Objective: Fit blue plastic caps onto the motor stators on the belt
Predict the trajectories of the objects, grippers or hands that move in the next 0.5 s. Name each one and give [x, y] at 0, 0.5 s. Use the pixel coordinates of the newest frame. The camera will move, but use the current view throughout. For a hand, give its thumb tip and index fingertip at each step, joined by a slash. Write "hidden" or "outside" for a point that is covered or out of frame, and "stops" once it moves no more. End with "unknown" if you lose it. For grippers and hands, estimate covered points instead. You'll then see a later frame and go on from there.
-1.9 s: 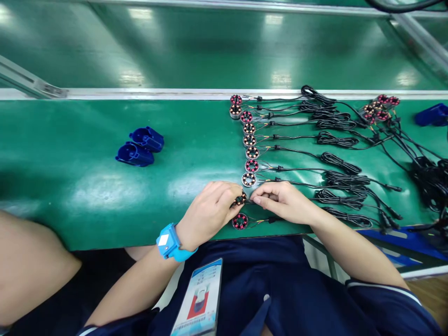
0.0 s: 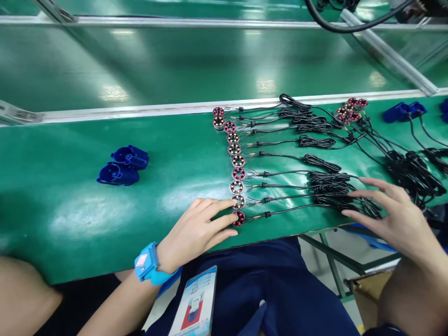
left hand: [233, 230]/[235, 218] [203, 186]/[204, 170]

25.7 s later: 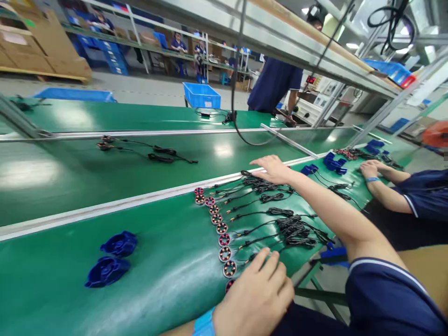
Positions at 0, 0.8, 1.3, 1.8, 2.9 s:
pink motor stator with black cable: [230, 287] [230, 287] [230, 287] [214, 258] hidden
silver motor stator with black cable: [230, 269] [230, 269] [230, 269] [215, 243] hidden
silver motor stator with black cable: [225, 254] [206, 233] [208, 233] [218, 231] hidden
pink motor stator with black cable: [224, 240] [224, 240] [224, 240] [233, 226] hidden
motor stator with black cable: [221, 229] [221, 229] [221, 229] [236, 222] hidden
motor stator with black cable: [216, 219] [216, 219] [216, 219] [232, 216] hidden
motor stator with black cable: [214, 210] [214, 210] [214, 210] [231, 207] hidden
pink motor stator with black cable: [210, 202] [210, 202] [210, 202] [232, 198] hidden
motor stator with black cable: [199, 200] [199, 200] [199, 200] [225, 194] hidden
pink motor stator with black cable: [199, 191] [199, 191] [199, 191] [231, 183] hidden
left hand: [291, 301]/[288, 280] [219, 268]/[225, 252] [290, 261]/[295, 241] [285, 279]/[294, 238] [283, 200]/[285, 188]
right hand: [252, 175]/[250, 166] [269, 204]/[266, 196] [285, 215]/[279, 203] [298, 262]/[297, 214] [322, 216]/[326, 203]

